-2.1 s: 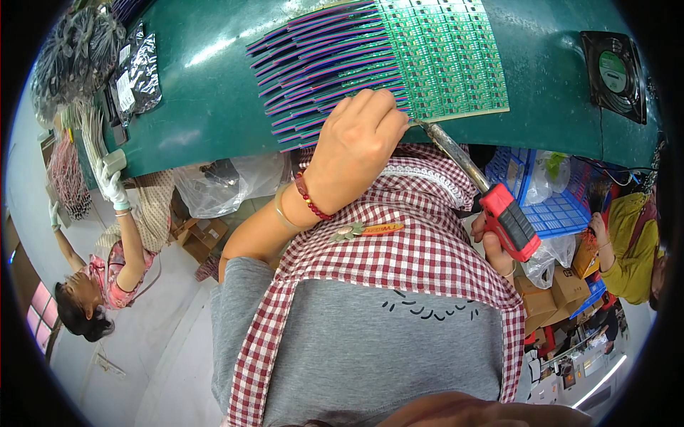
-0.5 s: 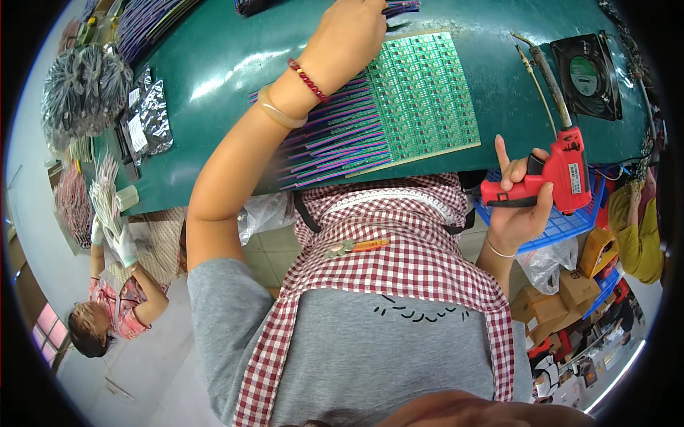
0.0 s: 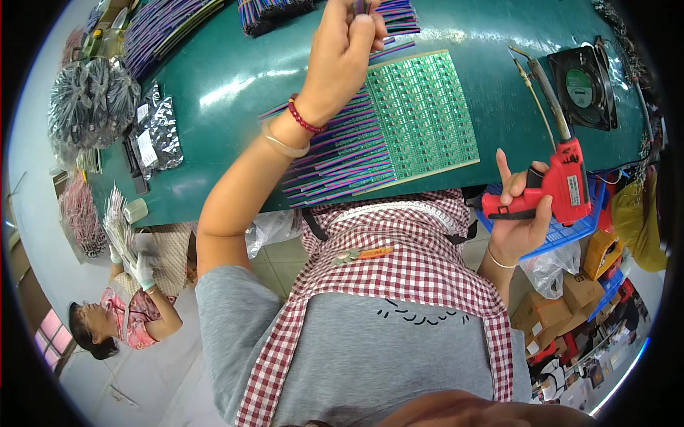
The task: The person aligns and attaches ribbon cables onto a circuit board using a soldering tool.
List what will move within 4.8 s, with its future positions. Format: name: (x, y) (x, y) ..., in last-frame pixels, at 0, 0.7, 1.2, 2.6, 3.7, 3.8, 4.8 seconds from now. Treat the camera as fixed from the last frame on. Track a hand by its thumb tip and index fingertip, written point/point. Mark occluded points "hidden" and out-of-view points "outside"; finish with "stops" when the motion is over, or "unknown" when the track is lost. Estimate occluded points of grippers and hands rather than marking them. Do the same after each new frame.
red soldering gun: (563, 169) (572, 158) (542, 152) (501, 160) (498, 166) (498, 166) (497, 173)
small bunch of purple-blue ribbon cables: (360, 9) (364, 21) (360, 73) (393, 90) (394, 93) stops
left hand: (371, 20)/(370, 7) (366, 24)/(378, 28) (370, 78)/(358, 76) (392, 95)/(383, 91) (391, 97)/(382, 93) (391, 98)/(382, 93) (395, 103)/(387, 97)
right hand: (554, 197)/(537, 160) (565, 190)/(543, 149) (545, 186)/(515, 152) (485, 196)/(478, 176) (480, 203)/(477, 179) (480, 203)/(477, 180) (478, 209)/(476, 194)

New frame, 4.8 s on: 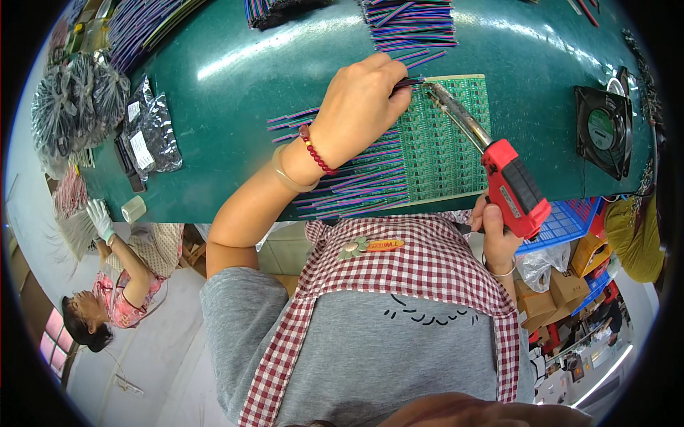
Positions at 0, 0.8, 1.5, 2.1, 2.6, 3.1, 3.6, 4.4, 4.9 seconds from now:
red soldering gun: (506, 171) (503, 177) (505, 178) (502, 177) (506, 177) (529, 178) (539, 183) (517, 175) (515, 175)
small bunch of purple-blue ribbon cables: (406, 82) (409, 83) (414, 79) (418, 78) (416, 77) (414, 76) (382, 74) (378, 87) (380, 89)
right hand: (484, 206)/(482, 190) (481, 210)/(479, 192) (481, 210)/(480, 190) (478, 208)/(475, 196) (478, 207)/(480, 183) (514, 203)/(503, 173) (525, 207)/(511, 176) (502, 209)/(488, 174) (499, 209)/(487, 172)

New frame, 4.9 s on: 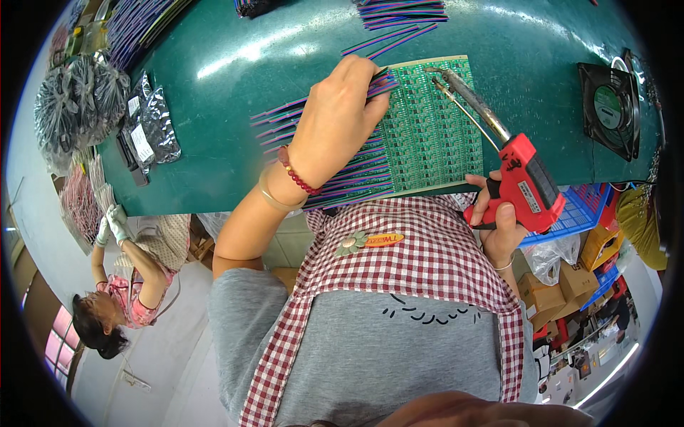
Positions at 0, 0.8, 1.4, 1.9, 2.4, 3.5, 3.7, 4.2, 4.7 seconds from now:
red soldering gun: (520, 170) (502, 164) (500, 168) (499, 169) (500, 171) (506, 174) (498, 172) (509, 175) (512, 176)
small bunch of purple-blue ribbon cables: (379, 83) (392, 86) (393, 82) (394, 80) (394, 79) stops
left hand: (380, 92)/(371, 80) (391, 92)/(383, 82) (389, 89)/(383, 80) (387, 87)/(381, 80) (390, 86)/(381, 79) (391, 86)/(378, 79) (389, 85)/(379, 78) stops
right hand: (503, 206)/(491, 166) (482, 202)/(476, 171) (475, 205)/(474, 181) (475, 203)/(471, 196) (474, 208)/(476, 183) (478, 210)/(480, 179) (472, 208)/(475, 182) (479, 210)/(480, 179) (482, 210)/(486, 176)

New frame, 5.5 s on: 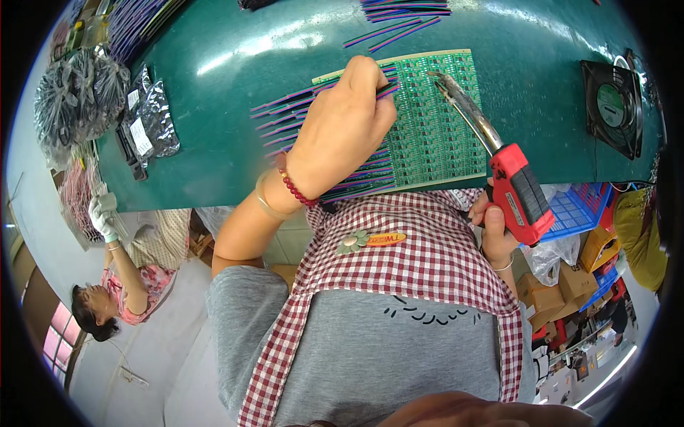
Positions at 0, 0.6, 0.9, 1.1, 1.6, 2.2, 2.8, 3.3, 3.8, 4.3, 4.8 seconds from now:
red soldering gun: (514, 176) (510, 178) (507, 176) (501, 172) (497, 174) (492, 177) (498, 178) (501, 178) stops
left hand: (385, 101)/(372, 80) (381, 93)/(366, 75) (386, 99)/(376, 80) (388, 97)/(384, 82) (388, 101)/(387, 89) (392, 92)/(381, 86) stops
right hand: (484, 210)/(488, 175) (478, 212)/(483, 177) (477, 211)/(480, 176) (474, 208)/(477, 175) (472, 210)/(472, 178) (466, 212)/(471, 184) (470, 213)/(473, 180) (472, 211)/(475, 188) stops

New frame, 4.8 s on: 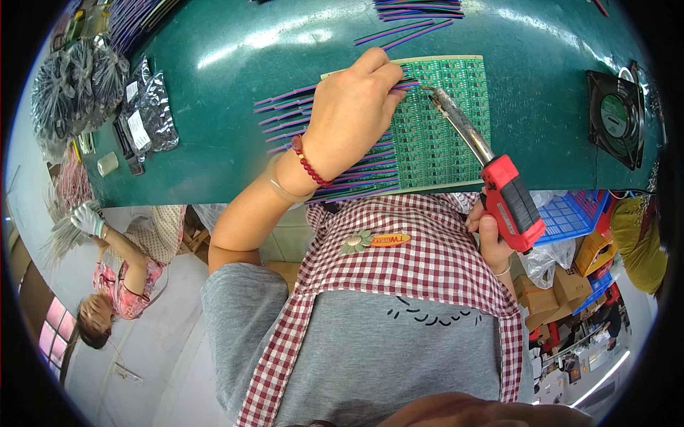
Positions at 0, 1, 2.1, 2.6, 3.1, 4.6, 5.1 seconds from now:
right hand: (475, 217)/(480, 191) (475, 215)/(476, 194) (478, 218)/(478, 195) (476, 216)/(475, 200) (482, 214)/(484, 181) (499, 213)/(490, 181) (486, 212)/(482, 182)

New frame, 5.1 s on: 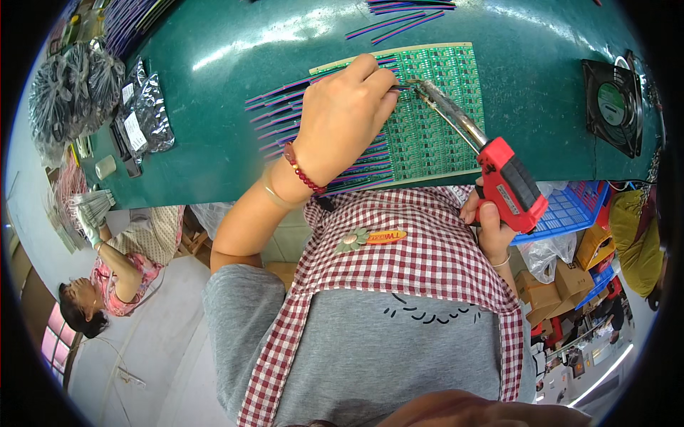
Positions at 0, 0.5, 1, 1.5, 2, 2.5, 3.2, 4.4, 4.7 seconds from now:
red soldering gun: (502, 169) (501, 172) (500, 172) (503, 175) (498, 176) (499, 178) (494, 179) (487, 184) (514, 185)
right hand: (483, 205)/(478, 175) (477, 207)/(471, 182) (471, 207)/(469, 180) (475, 211)/(477, 175) (471, 210)/(470, 187) (473, 214)/(472, 186) (469, 211)/(467, 204) (459, 210)/(462, 199) (482, 217)/(482, 189)

